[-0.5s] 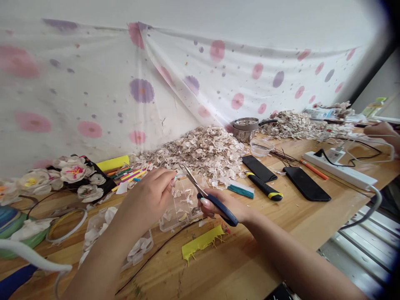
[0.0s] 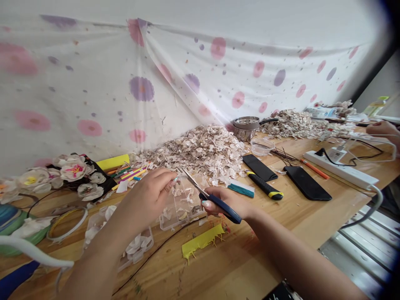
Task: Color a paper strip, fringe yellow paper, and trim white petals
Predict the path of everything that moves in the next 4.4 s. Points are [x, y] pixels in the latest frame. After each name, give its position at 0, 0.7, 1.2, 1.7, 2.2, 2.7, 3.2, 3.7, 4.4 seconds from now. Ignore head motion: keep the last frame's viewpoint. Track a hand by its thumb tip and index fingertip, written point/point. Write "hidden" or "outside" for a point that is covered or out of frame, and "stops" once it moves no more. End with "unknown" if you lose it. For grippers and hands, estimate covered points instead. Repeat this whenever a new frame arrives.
white petal: [178, 176] [173, 181] [172, 183] [172, 184] [178, 180] [179, 181] [177, 179] [171, 176] [174, 180]
left hand: [172, 181]/[178, 180] [169, 181]/[172, 189] [172, 183]/[174, 192] [174, 185]/[174, 193] [180, 179]/[178, 189] [181, 181]/[180, 190] [178, 179]/[178, 187] [169, 178]/[171, 182] [173, 179]/[174, 183]
right hand: [202, 206]/[209, 208] [204, 215]/[212, 211] [209, 213]/[220, 211] [209, 213]/[222, 212] [207, 209]/[222, 207] [209, 210]/[223, 208] [213, 203]/[221, 207] [220, 212]/[215, 212] [209, 215]/[214, 211]

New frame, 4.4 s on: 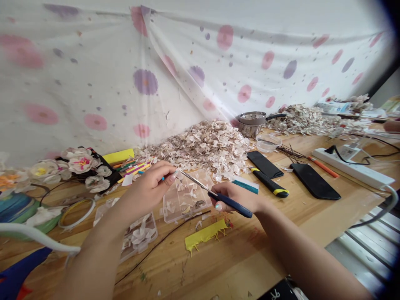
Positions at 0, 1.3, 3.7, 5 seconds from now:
blue-handled scissors: [214, 195] [212, 196] [218, 180] [220, 181]
white petal: [177, 174] [183, 182] hidden hidden
left hand: [176, 174]/[178, 177] [186, 181]/[187, 188] [144, 202]/[150, 207] [156, 159]/[154, 156]
right hand: [213, 211]/[217, 207] [206, 211]/[217, 208] [205, 183]/[216, 194] [208, 182]/[217, 190]

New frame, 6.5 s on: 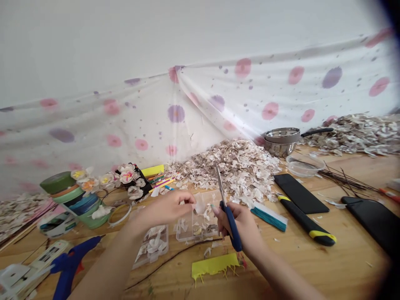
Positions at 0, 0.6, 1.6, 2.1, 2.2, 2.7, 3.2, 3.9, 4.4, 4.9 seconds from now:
blue-handled scissors: [226, 208] [215, 220] [224, 211] [216, 222] [215, 224] [215, 225] [214, 226] [214, 226] [214, 223] [215, 221]
white petal: [198, 205] [201, 227] [195, 193] [188, 191] [188, 194] [188, 197] [191, 200] [192, 202] stops
left hand: [192, 205]/[193, 209] [196, 228]/[195, 233] [192, 196]/[190, 201] [184, 195]/[182, 200] [184, 197]/[183, 203] [184, 200]/[182, 206] [188, 201]/[188, 207] stops
right hand: [211, 209]/[220, 220] [205, 234]/[215, 236] [218, 210]/[215, 220] unknown

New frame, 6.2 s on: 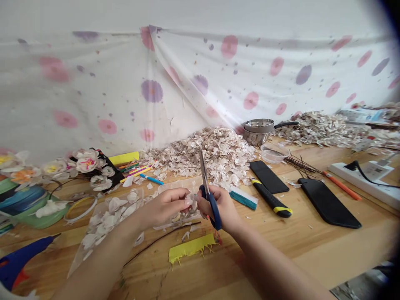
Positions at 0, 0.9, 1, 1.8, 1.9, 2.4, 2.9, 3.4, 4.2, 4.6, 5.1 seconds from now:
blue-handled scissors: [208, 191] [196, 207] [197, 206] [195, 210] [195, 211] [196, 209] stops
white petal: [192, 200] [175, 177] [175, 177] [175, 179] [175, 179] [174, 178] [175, 177] [175, 177] [169, 181] [167, 183] [166, 180]
left hand: [191, 200]/[188, 209] [174, 181]/[171, 192] [173, 181]/[171, 192] [173, 182]/[169, 197] [173, 182]/[169, 197] [173, 182]/[167, 195] [175, 182]/[170, 195] [176, 182]/[170, 195] [166, 184]/[165, 195] [164, 184]/[164, 194] [163, 184]/[162, 191]
right hand: [191, 200]/[199, 201] [192, 220]/[186, 215] [193, 220]/[187, 216] [193, 224]/[187, 222] [193, 224]/[187, 222] [190, 221]/[189, 222] [188, 221]/[191, 221] [187, 218]/[194, 221] [191, 223]/[200, 228] [189, 225]/[202, 228] [187, 221]/[203, 224]

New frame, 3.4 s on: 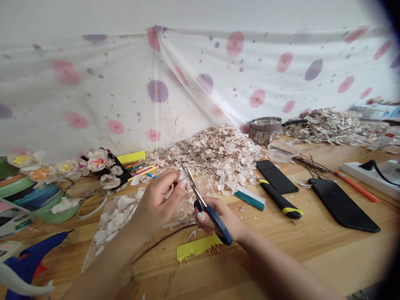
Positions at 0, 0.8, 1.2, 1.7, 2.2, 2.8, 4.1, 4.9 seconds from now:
blue-handled scissors: [204, 206] [205, 208] [205, 208] [204, 206] [203, 206] [207, 196] [217, 189] [202, 207]
white petal: [183, 177] [177, 181] [175, 182] [173, 180] [172, 180] [195, 206] [200, 190] [183, 177]
left hand: [184, 181]/[179, 194] [175, 183]/[173, 194] [173, 183]/[172, 193] [171, 183]/[170, 190] [170, 181]/[168, 187] [193, 208]/[191, 211] [199, 191]/[197, 199] [185, 183]/[183, 191]
right hand: [196, 217]/[201, 220] [200, 223]/[208, 227] [198, 225]/[210, 227] [196, 220]/[211, 224] [191, 219]/[210, 223] [192, 207]/[208, 214] [206, 191]/[211, 199] [189, 216]/[194, 211]

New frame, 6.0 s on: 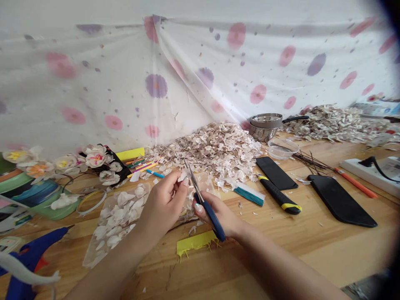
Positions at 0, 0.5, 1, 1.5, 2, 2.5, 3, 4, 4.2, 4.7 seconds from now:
blue-handled scissors: [201, 198] [204, 199] [206, 199] [206, 198] [205, 195] [209, 190] [215, 182] [204, 200] stops
white petal: [184, 176] [181, 176] [179, 175] [177, 175] [178, 175] [198, 203] [194, 186] [185, 174] [185, 174] [182, 176]
left hand: [188, 180]/[184, 190] [184, 179]/[181, 189] [182, 179]/[178, 190] [181, 179]/[174, 190] [180, 178]/[176, 189] [199, 208]/[194, 213] [194, 186]/[191, 192] [185, 180]/[185, 181] stops
right hand: [194, 207]/[197, 209] [195, 209]/[206, 212] [198, 213]/[212, 212] [195, 213]/[213, 211] [194, 207]/[213, 211] [195, 202]/[208, 207] [204, 189]/[210, 197] [198, 211]/[198, 208] [198, 210]/[198, 209] [197, 214]/[203, 209]

